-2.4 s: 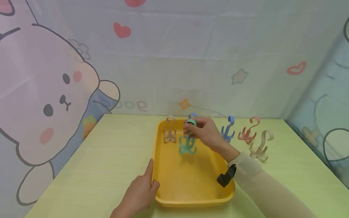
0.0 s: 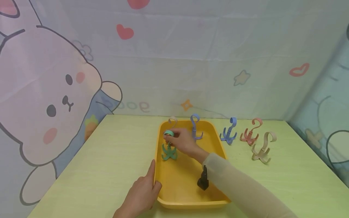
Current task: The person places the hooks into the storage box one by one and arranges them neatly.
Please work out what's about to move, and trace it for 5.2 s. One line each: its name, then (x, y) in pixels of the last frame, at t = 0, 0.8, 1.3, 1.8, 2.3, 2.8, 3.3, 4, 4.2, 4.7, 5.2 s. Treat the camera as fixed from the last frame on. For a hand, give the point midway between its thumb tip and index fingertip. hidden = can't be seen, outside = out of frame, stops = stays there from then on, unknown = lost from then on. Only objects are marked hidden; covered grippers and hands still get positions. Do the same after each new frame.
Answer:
right hand: (163, 135) (178, 126) (197, 122) (212, 121) (230, 126) (243, 131) (250, 137) (258, 143) (260, 143) (264, 139) (260, 138)

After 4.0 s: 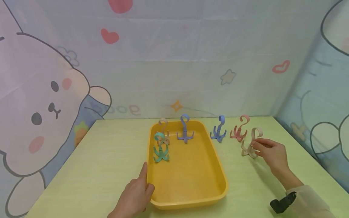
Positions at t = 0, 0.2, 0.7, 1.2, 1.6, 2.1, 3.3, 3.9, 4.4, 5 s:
beige plastic hook: (251, 146) (251, 146) (251, 146) (251, 146) (252, 145) (251, 144) (244, 143) (240, 140) (235, 136) (220, 133)
right hand: (246, 139) (248, 139) (252, 135) (249, 134) (246, 132) (245, 132) (238, 129) (235, 127) (229, 122) (216, 117)

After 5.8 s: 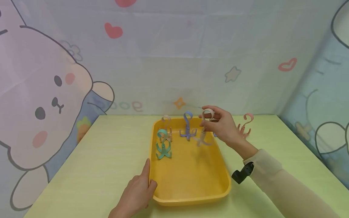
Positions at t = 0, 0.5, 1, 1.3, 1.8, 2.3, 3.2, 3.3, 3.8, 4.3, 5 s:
beige plastic hook: (204, 130) (197, 133) (192, 137) (191, 140) stops
right hand: (199, 115) (192, 118) (187, 123) (185, 127) (184, 130) (184, 128) (201, 114) (204, 114) (217, 116) (220, 118) (221, 119)

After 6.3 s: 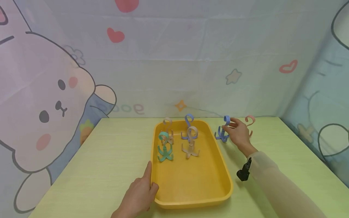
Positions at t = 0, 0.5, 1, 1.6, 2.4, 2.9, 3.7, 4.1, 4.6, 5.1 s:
blue plastic hook: (224, 130) (223, 130) (223, 130) (226, 130) (228, 132) (227, 131) (222, 130) (216, 133) (204, 138) (193, 143)
right hand: (222, 121) (220, 120) (219, 122) (223, 122) (224, 119) (223, 118) (219, 115) (213, 119) (200, 123) (188, 129)

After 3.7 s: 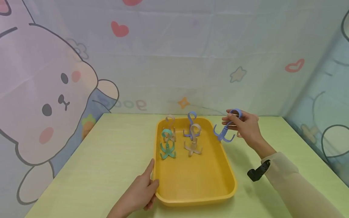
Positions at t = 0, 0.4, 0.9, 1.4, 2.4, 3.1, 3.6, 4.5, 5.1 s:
blue plastic hook: (226, 128) (221, 131) (209, 136) (197, 140) (180, 151) (173, 159) (170, 164) stops
right hand: (222, 113) (216, 117) (203, 120) (191, 126) (172, 138) (166, 147) (162, 151) (165, 143) (179, 130)

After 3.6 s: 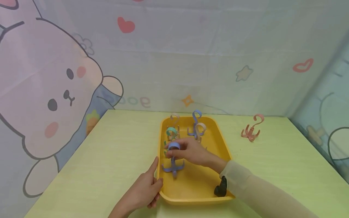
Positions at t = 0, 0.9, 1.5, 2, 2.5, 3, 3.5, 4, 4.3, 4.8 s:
right hand: (166, 148) (170, 140) (183, 129) (201, 124) (218, 120) (227, 120) (236, 120) (243, 121) (247, 121) (251, 121)

